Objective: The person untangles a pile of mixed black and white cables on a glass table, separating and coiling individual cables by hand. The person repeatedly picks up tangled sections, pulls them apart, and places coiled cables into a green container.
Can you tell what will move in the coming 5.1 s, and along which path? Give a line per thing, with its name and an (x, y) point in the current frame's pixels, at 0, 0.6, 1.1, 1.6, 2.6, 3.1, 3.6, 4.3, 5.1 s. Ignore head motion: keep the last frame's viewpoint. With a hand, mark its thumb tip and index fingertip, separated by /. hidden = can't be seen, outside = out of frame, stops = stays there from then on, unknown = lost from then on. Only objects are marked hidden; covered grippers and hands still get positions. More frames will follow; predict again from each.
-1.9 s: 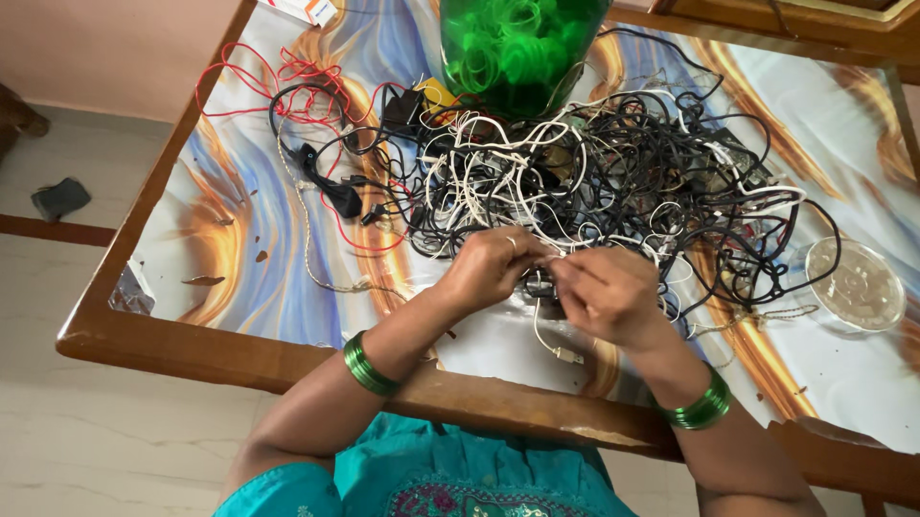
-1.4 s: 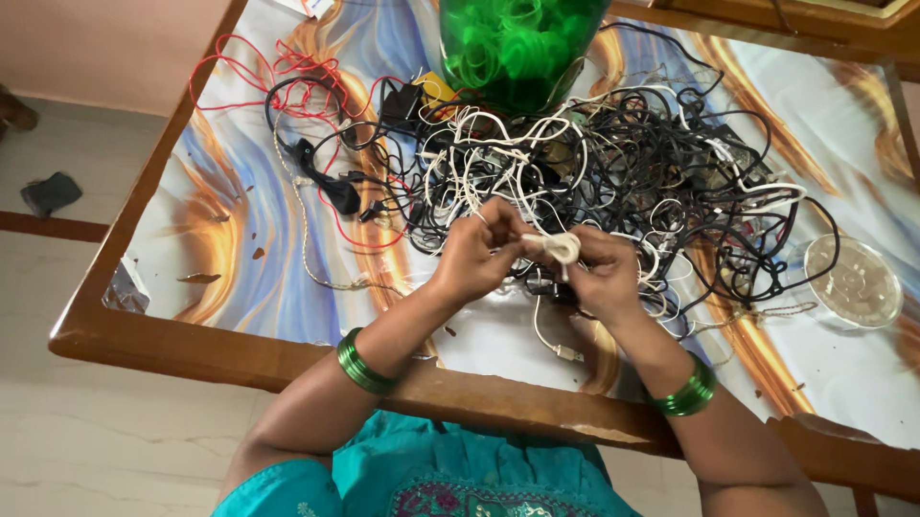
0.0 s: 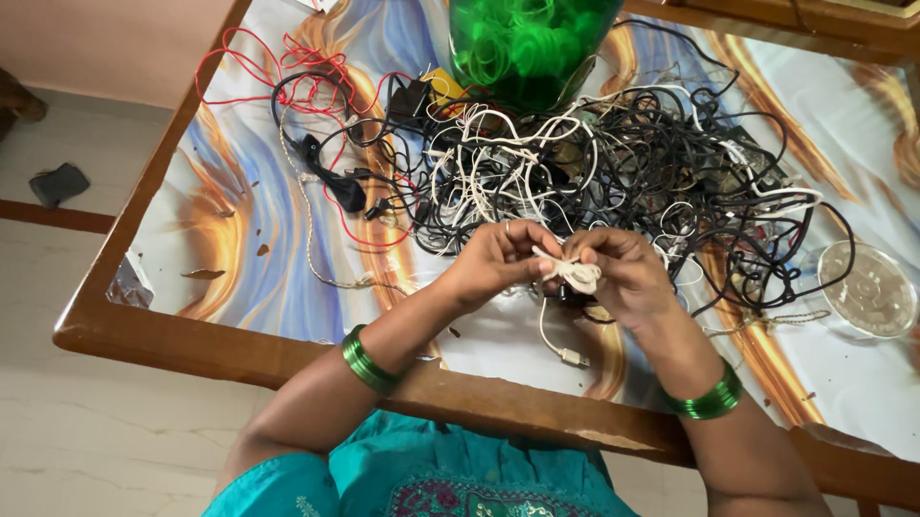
coiled white cable: (574, 273) (565, 237) (549, 230) (553, 230) (570, 245) hidden hidden hidden hidden
thin white cable: hidden hidden hidden hidden hidden hidden hidden (601, 263) (657, 224)
left hand: (549, 265)/(556, 256) (545, 241)/(551, 227) (546, 246)/(549, 237) (543, 243)/(549, 245) (550, 254)/(557, 251) (498, 179)/(492, 163) (510, 224)/(506, 209) (513, 250)/(527, 224) (526, 266)/(534, 215)
right hand: (591, 255)/(581, 255) (568, 250)/(569, 242) (560, 257)/(564, 245) (564, 252)/(559, 239) (567, 252)/(562, 226) unknown

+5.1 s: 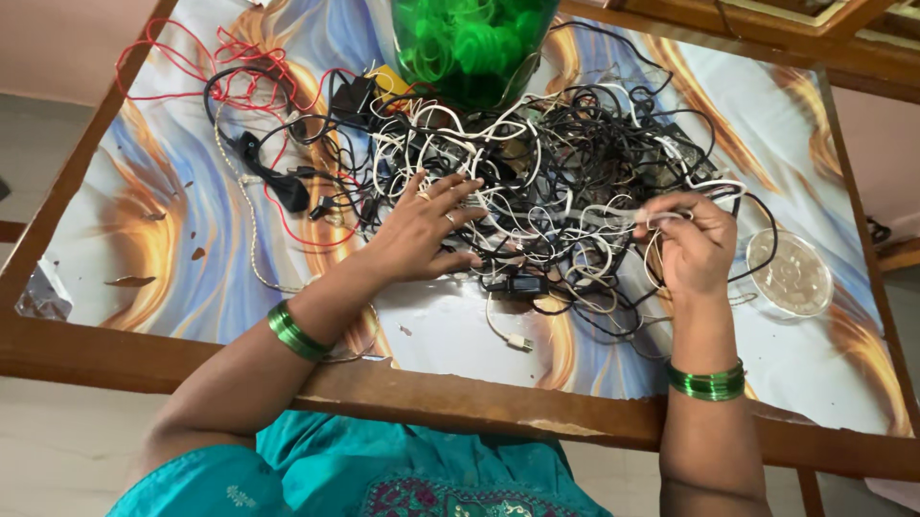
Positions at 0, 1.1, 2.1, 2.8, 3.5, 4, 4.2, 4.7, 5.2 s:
thin white cable: (604, 220) (570, 221) (500, 268) (573, 194) (551, 250) (537, 284) (533, 282) (584, 205) (542, 236)
left hand: (478, 265)/(484, 213) (448, 219)/(457, 213) (485, 261)/(482, 250) (391, 157)/(374, 148) (490, 278)/(499, 210) (513, 327)/(535, 282) (499, 283)/(509, 276) (445, 230)/(450, 234) (480, 236)/(487, 244)
right hand: (670, 222)/(662, 208) (687, 222)/(669, 237) (505, 292)/(502, 258) (752, 206)/(751, 212) (586, 263)/(579, 264) (531, 306)/(531, 299) (556, 274)/(547, 280) (721, 205)/(718, 194) (578, 226)/(584, 207)

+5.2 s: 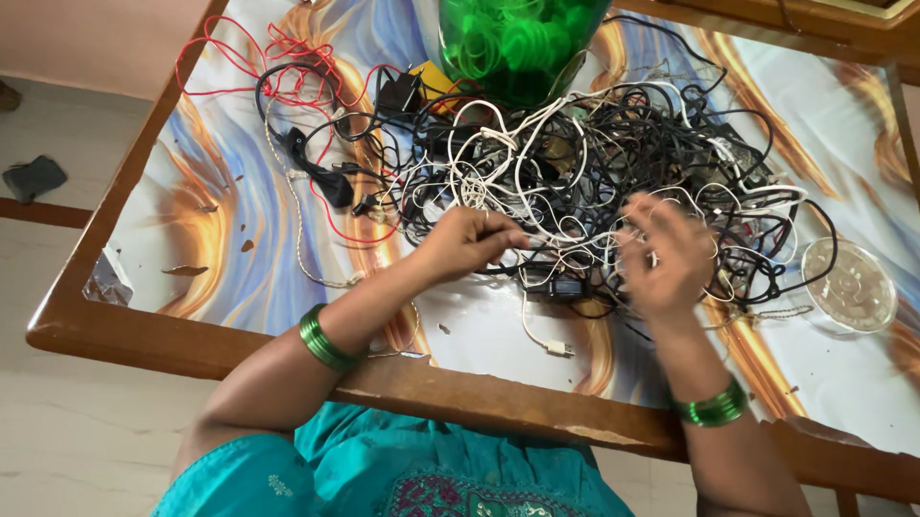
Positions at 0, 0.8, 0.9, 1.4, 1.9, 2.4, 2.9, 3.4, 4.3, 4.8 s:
thin white cable: (582, 241) (575, 261) (570, 264) (506, 240) (496, 266) (557, 255) (482, 209) (483, 213) (564, 183) (469, 87)
left hand: (518, 239)/(524, 247) (538, 299)/(538, 319) (542, 307)/(539, 330) (481, 195)/(500, 217) (492, 199)/(504, 208) (513, 287)/(512, 295) (385, 162)/(413, 170) (400, 143)/(405, 146) (412, 177)/(424, 171) (347, 123)/(350, 123)
right hand: (621, 232)/(627, 213) (608, 232)/(612, 223) (604, 226)/(606, 218) (518, 249)/(521, 250) (511, 296)/(511, 287) (591, 225)/(607, 225) (523, 253)/(513, 237) (563, 282)/(555, 281) (692, 189)/(702, 188) (711, 239)/(743, 182)

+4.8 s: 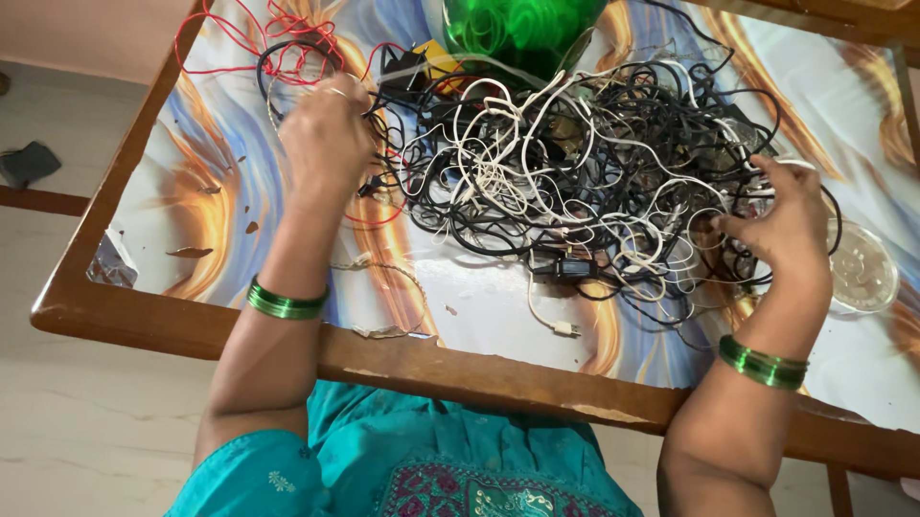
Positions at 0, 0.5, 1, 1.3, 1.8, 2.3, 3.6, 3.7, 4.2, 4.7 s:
thin white cable: (482, 60) (531, 227) (548, 263) (494, 211) (533, 253) (504, 221) (471, 181) (467, 169) (534, 233) (484, 191)
left hand: (355, 97)/(358, 97) (515, 245)/(521, 236) (519, 297)/(518, 315) (468, 168)/(489, 187) (519, 265)/(516, 263) (479, 201)/(495, 230) (451, 158)/(465, 180) (466, 156)/(481, 184) (512, 250)/(495, 251) (465, 169)/(481, 201)
right hand: (724, 223)/(760, 165) (532, 256)/(523, 208) (574, 226)/(571, 217) (519, 265)/(512, 254) (561, 249)/(555, 244) (524, 255)/(518, 252) (509, 264)/(497, 267) (503, 271)/(493, 267) (577, 217)/(580, 210) (515, 246)/(506, 224)

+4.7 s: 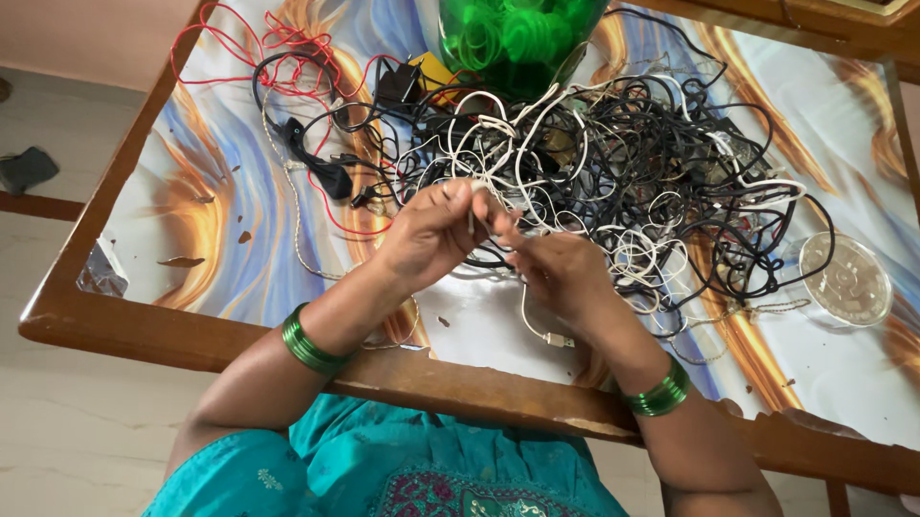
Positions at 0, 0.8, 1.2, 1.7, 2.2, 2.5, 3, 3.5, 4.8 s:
thin white cable: (482, 204) (515, 240) (506, 233) (483, 184) (524, 249) (512, 206) (517, 243) (491, 207) (505, 235)
left hand: (463, 183)/(478, 214) (507, 254)/(506, 250) (495, 221)/(514, 252) (507, 225)/(508, 195) (518, 255)/(513, 283) (486, 236)/(540, 193) (515, 251)/(488, 249) (468, 185)/(470, 223) (494, 206)/(503, 249)
right hand: (512, 257)/(503, 236) (573, 239)/(566, 235) (543, 243)/(533, 236) (537, 274)/(525, 259) (576, 219)/(572, 217) (518, 267)/(508, 264) (567, 237)/(567, 235) (585, 217)/(576, 210) (551, 241)/(537, 233)

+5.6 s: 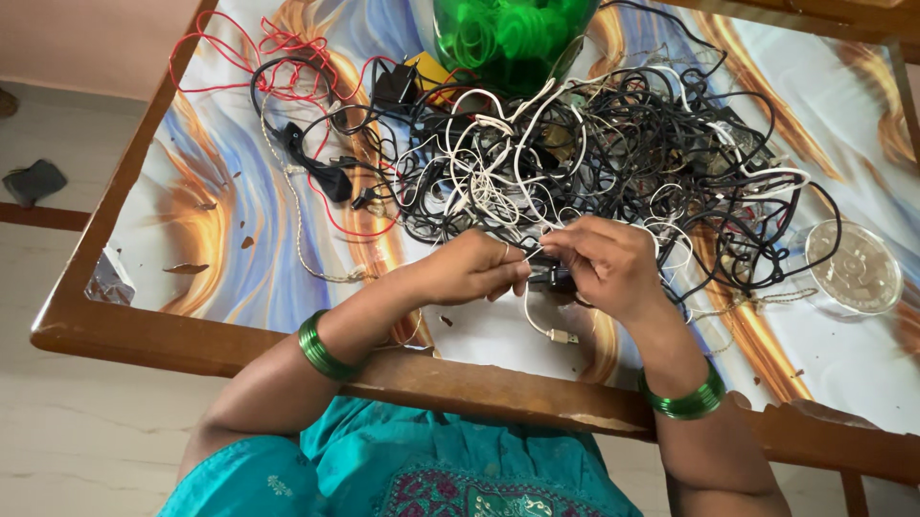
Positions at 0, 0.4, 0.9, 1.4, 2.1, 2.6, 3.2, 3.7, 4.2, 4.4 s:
thin white cable: (526, 258) (514, 248) (516, 246) (524, 220) (529, 225) (530, 234) (528, 262) (523, 222) (531, 261) (547, 281)
left hand: (526, 271)/(514, 291) (503, 232)/(502, 272) (510, 229)/(510, 257) (511, 220)/(516, 209) (515, 233)/(519, 225) (522, 244)/(525, 232) (516, 267)/(519, 253) (505, 220)/(495, 219) (516, 261)/(524, 262) (518, 275)/(519, 262)
right hand: (554, 246)/(547, 239) (525, 261)/(514, 252) (524, 269)/(518, 262) (540, 240)/(535, 236) (530, 236)/(532, 229) (527, 246)/(536, 242) (565, 232)/(573, 228) (530, 262)/(521, 260) (556, 254)/(537, 241) (545, 235)/(544, 226)

